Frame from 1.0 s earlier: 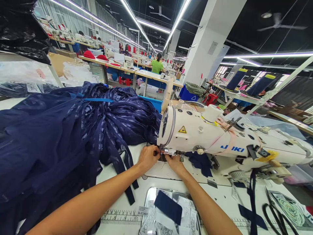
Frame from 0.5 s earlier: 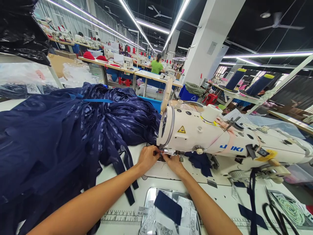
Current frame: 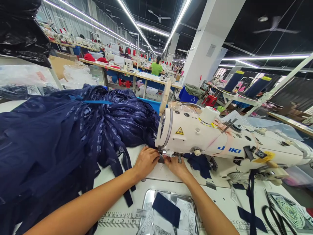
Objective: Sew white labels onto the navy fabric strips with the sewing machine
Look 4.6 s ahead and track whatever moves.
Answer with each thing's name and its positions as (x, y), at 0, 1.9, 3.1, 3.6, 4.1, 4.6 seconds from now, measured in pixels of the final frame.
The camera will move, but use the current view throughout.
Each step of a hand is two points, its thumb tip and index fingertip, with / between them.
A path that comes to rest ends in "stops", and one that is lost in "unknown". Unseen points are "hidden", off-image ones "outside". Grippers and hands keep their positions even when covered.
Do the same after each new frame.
left hand: (158, 157)/(161, 158) (154, 151)/(154, 153) (152, 154)/(153, 156) (154, 152)/(154, 155) (153, 153)/(153, 156) (152, 153)/(153, 157)

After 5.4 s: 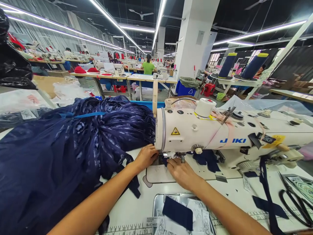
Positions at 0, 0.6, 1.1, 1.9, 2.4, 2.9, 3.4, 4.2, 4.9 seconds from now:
rectangular navy fabric patch: (178, 213) (178, 213) (178, 213) (178, 213) (178, 213) (178, 213) (178, 213) (178, 213) (184, 192)
small navy fabric scrap: (166, 161) (165, 162) (164, 160) (170, 159) (171, 161) (173, 158) stops
navy fabric strip: hidden hidden hidden hidden (122, 198) (122, 198) (109, 216) (134, 201) (130, 214)
left hand: (155, 154)/(159, 157) (156, 153)/(160, 156) (157, 151)/(159, 152) (155, 153)/(159, 155) (118, 154)/(124, 149) (101, 179)/(118, 164) (81, 203)/(88, 208) (112, 186)/(122, 182) (120, 210)/(125, 215)
right hand: (173, 168)/(170, 170) (173, 169)/(169, 170) (169, 167)/(167, 169) (171, 169)/(168, 165) (171, 187)/(173, 193) (140, 193)/(134, 191) (119, 155)/(126, 142) (151, 187)/(149, 185) (191, 199)/(189, 196)

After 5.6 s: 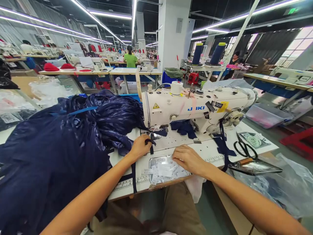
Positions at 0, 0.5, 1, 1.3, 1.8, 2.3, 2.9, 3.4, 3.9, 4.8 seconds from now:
navy fabric strip: (150, 142) (146, 147) (141, 147) (141, 150) (142, 147) (140, 146) (140, 146) (132, 144) (149, 144) (148, 147)
white label: hidden hidden (161, 150) (142, 153) (141, 148) (140, 147) (141, 147) hidden hidden (149, 145)
left hand: (148, 142)/(151, 144) (148, 147)/(148, 150) (146, 146)/(143, 150) (146, 148)/(145, 151) (145, 145)/(144, 150) (144, 146)/(144, 148) (144, 146)/(144, 148) (139, 141)/(139, 145) (148, 145)/(147, 149) (145, 149)/(144, 153)
right hand: (172, 159)/(174, 162) (166, 158)/(168, 163) (167, 152)/(165, 154) (149, 151)/(143, 150) (150, 140)/(147, 142) (141, 143)/(147, 146) (143, 141)/(147, 145) (169, 136)/(168, 134) (188, 132)/(186, 135) (154, 146)/(154, 147)

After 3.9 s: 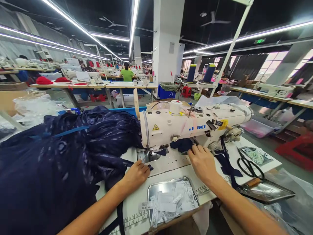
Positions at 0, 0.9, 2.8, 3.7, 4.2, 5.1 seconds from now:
navy fabric strip: (149, 168) (147, 172) (152, 171) (151, 168) (151, 168) (150, 158)
small navy fabric scrap: hidden hidden (155, 171) (154, 169) (153, 169) (154, 162)
left hand: (148, 169)/(146, 174) (144, 175)/(143, 180) unknown
right hand: (192, 153)/(190, 156) (154, 169)/(154, 170) (156, 168)/(154, 171) (155, 167)/(155, 171) (156, 172)/(152, 174) (164, 162)/(152, 160)

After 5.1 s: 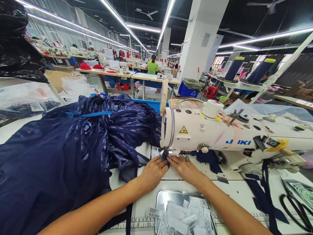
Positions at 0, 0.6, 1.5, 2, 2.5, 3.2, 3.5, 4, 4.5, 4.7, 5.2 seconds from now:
left hand: (162, 169)/(166, 170) (165, 166)/(168, 167) (150, 157)/(155, 159) (159, 165)/(166, 163) (156, 170)/(165, 163) (154, 163)/(164, 160) (153, 158)/(164, 157) (157, 156)/(159, 153) stops
right hand: (178, 165)/(166, 159) (178, 163)/(167, 156) (169, 169)/(166, 161) (172, 165)/(166, 163) (171, 168)/(166, 163) (167, 168)/(166, 159) (168, 166)/(167, 156) (173, 169)/(173, 163) (180, 170)/(176, 171) (180, 171)/(174, 169) (177, 175)/(172, 173)

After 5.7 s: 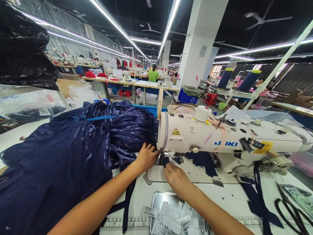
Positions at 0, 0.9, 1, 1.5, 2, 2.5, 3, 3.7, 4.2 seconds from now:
small navy fabric scrap: (165, 160) (171, 159) (170, 159) (175, 160) stops
navy fabric strip: hidden (132, 163) (131, 172) (132, 180) (167, 174) (158, 170) (155, 170) (155, 169) (156, 167)
white label: hidden hidden hidden hidden hidden hidden (157, 181) (155, 172) (157, 171)
left hand: (156, 156)/(158, 154) (135, 180)/(137, 184) (126, 196)/(129, 198) (132, 201)/(134, 204) (159, 173)/(164, 177) (162, 172)/(156, 177) (160, 173)/(156, 175) (160, 172)/(156, 177) (160, 173)/(158, 173)
right hand: (169, 175)/(166, 175) (178, 164)/(176, 166) (177, 164)/(176, 165) (186, 175)/(183, 174) (169, 227)/(169, 218) (168, 220)/(170, 223) (167, 173)/(164, 181) (167, 165)/(162, 166) (159, 166)/(162, 170)

